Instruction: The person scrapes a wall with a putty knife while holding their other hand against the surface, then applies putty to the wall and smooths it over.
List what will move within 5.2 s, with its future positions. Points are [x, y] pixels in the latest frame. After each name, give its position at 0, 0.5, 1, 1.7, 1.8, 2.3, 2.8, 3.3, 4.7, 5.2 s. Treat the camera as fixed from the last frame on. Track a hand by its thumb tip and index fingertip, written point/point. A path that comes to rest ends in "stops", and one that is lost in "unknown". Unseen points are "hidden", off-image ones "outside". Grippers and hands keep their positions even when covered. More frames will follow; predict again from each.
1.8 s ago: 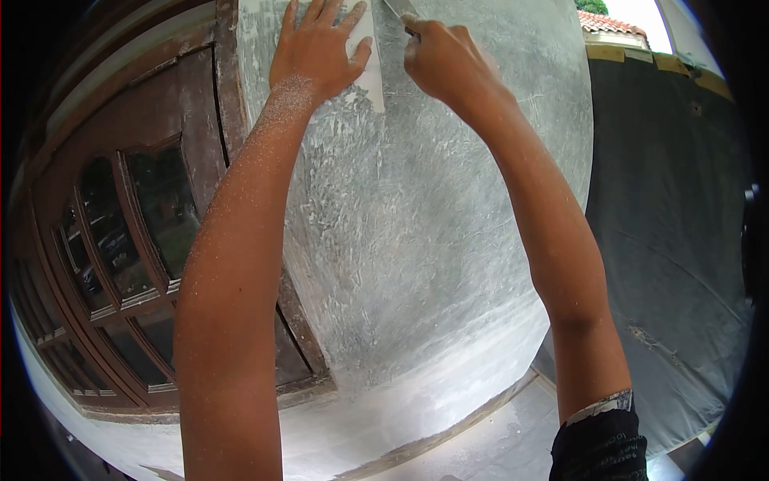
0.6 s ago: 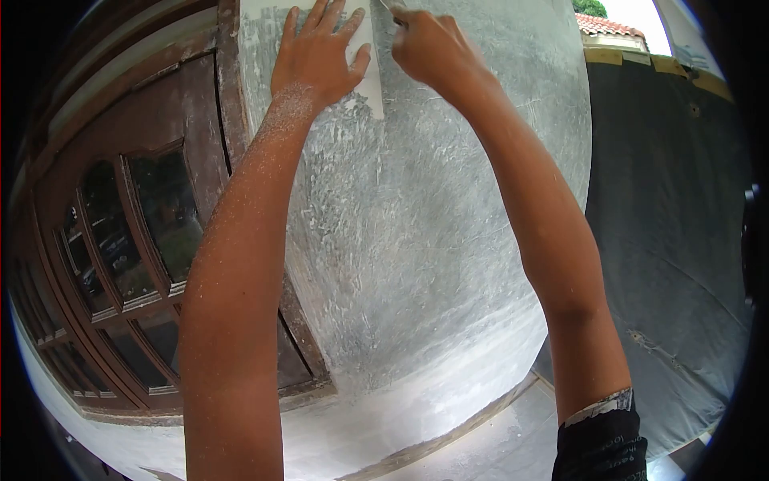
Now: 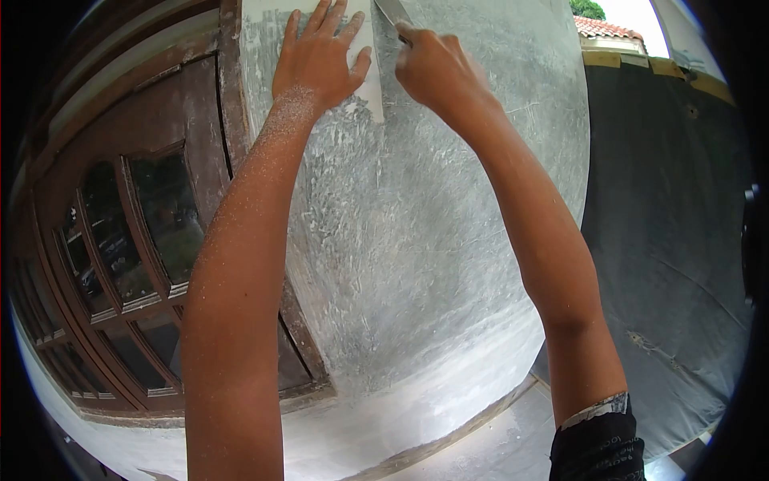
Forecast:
metal putty knife: [398, 22] [393, 12] [398, 23] [404, 23] [402, 16] [404, 11] [405, 21] [409, 10] [412, 10] [417, 16]
right hand: [411, 47]/[402, 26] [401, 32]/[398, 19] [408, 44]/[399, 25] [413, 46]/[404, 27] [412, 37]/[404, 19] [417, 32]/[410, 17] [416, 44]/[409, 24] [419, 29]/[411, 12] [422, 29]/[416, 14] [430, 35]/[420, 23]

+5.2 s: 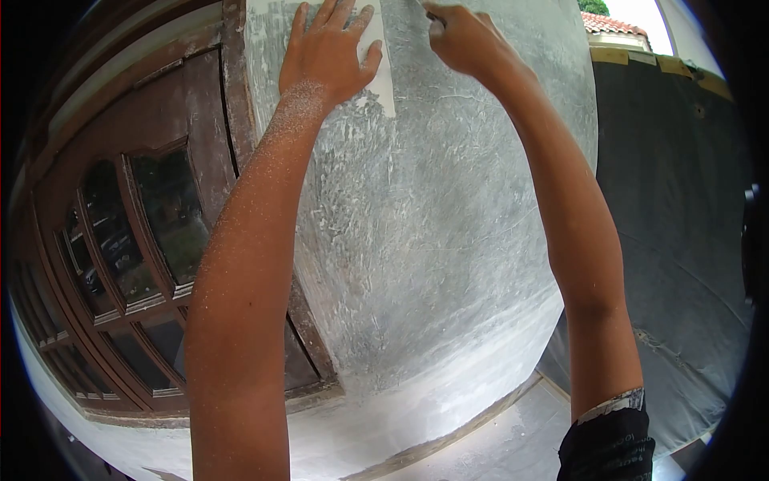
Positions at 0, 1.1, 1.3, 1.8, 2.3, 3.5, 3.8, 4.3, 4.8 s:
metal putty knife: [429, 8] [428, 1] outside outside outside outside [421, 2] outside outside
right hand: [442, 28]/[431, 16] [440, 25]/[432, 12] [435, 6]/outside [437, 13]/outside [440, 8]/outside [435, 15]/outside [436, 20]/[422, 3] [425, 4]/outside [431, 10]/outside

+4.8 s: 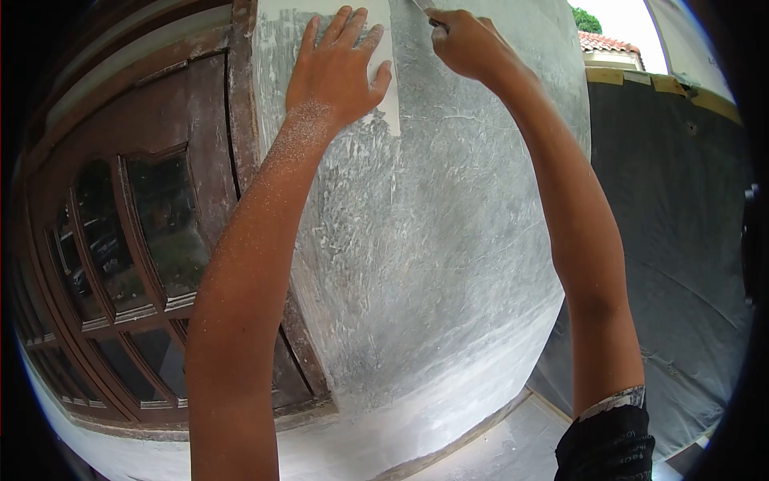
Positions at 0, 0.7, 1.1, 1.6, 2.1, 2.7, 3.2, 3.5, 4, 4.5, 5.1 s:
metal putty knife: [429, 11] [423, 9] [428, 20] [428, 9] [428, 3] outside [421, 3] outside [415, 10] outside [417, 31]
right hand: [442, 30]/[431, 18] [438, 31]/[427, 12] [440, 45]/[429, 25] [433, 23]/[417, 2] [437, 19]/[429, 3] [434, 14]/outside [432, 23]/[422, 6] [425, 16]/outside [428, 31]/[418, 14] [423, 17]/outside [432, 57]/[419, 39]

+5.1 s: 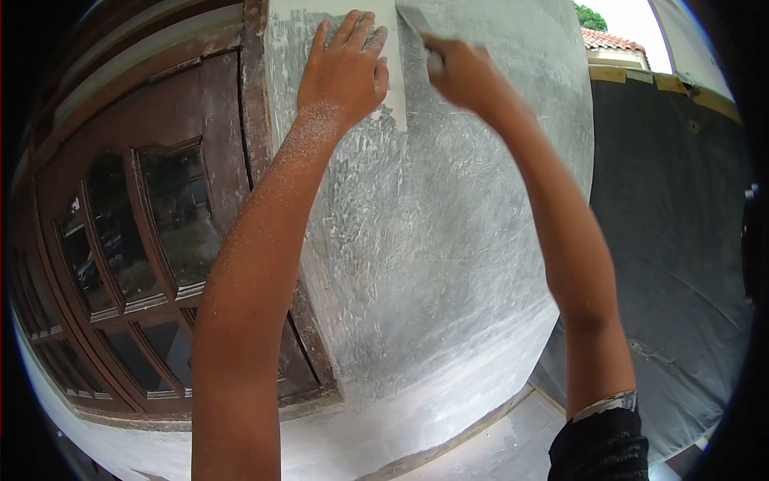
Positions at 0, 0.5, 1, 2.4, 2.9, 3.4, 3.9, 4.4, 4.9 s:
metal putty knife: [423, 31] [423, 46] [418, 17] [435, 176] [429, 118] [427, 172] [422, 176] [424, 199] [426, 170]
left hand: [376, 58]/[379, 26] [375, 67]/[378, 31] [375, 68]/[377, 31] [356, 143]/[361, 97] [350, 134]/[358, 89] [350, 136]/[355, 91] [350, 137]/[356, 92] [348, 143]/[351, 92] [359, 164]/[355, 104]
right hand: [437, 56]/[424, 38] [434, 69]/[425, 47] [428, 49]/[420, 29] [436, 209]/[435, 164] [433, 158]/[429, 122] [430, 220]/[431, 178] [428, 230]/[425, 193] [432, 239]/[426, 202] [431, 222]/[426, 185]

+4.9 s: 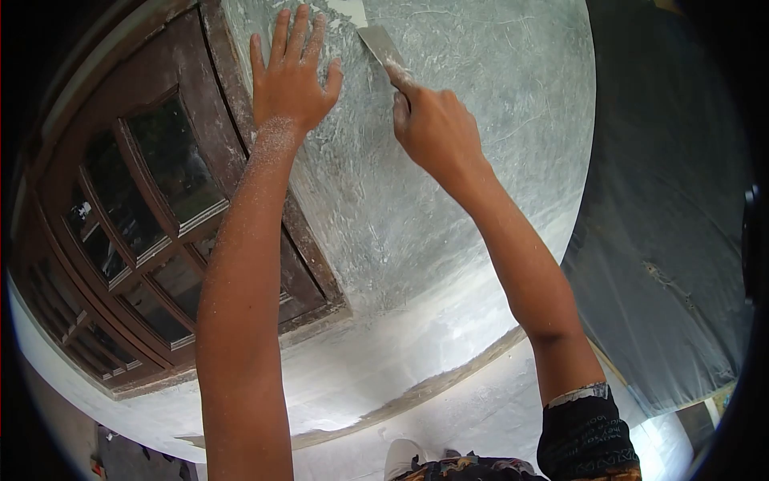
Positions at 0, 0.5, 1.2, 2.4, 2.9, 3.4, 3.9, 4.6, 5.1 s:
metal putty knife: [392, 63] [401, 84] [399, 83] [391, 74] [394, 50] [398, 74] [385, 49] [380, 48] [374, 78]
left hand: [325, 69]/[311, 18] [326, 61]/[325, 18] [324, 66]/[316, 20] [324, 61]/[325, 20] [326, 61]/[323, 21] [326, 61]/[322, 21] [326, 60]/[324, 20] [324, 62]/[333, 26] [321, 61]/[315, 24]
right hand: [404, 111]/[395, 78] [414, 118]/[404, 89] [412, 117]/[401, 90] [405, 113]/[396, 81] [405, 95]/[398, 61] [408, 109]/[399, 75] [397, 97]/[389, 63] [394, 100]/[383, 61] [391, 122]/[376, 81]

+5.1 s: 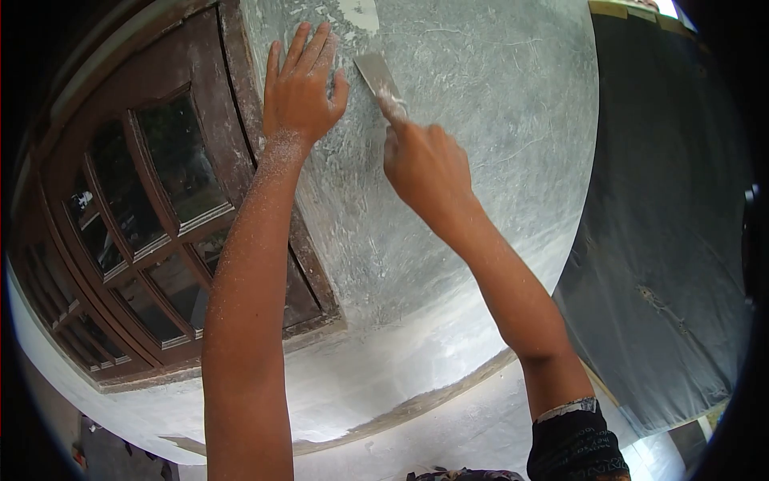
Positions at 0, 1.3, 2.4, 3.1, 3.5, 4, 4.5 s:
metal putty knife: [384, 93] [378, 80] [403, 87] [401, 76] [396, 61] [392, 75] [389, 64]
right hand: [399, 137]/[387, 96] [388, 124]/[379, 86] [411, 122]/[404, 91] [411, 117]/[403, 84] [409, 109]/[400, 78] [404, 118]/[394, 82] [400, 114]/[393, 78]

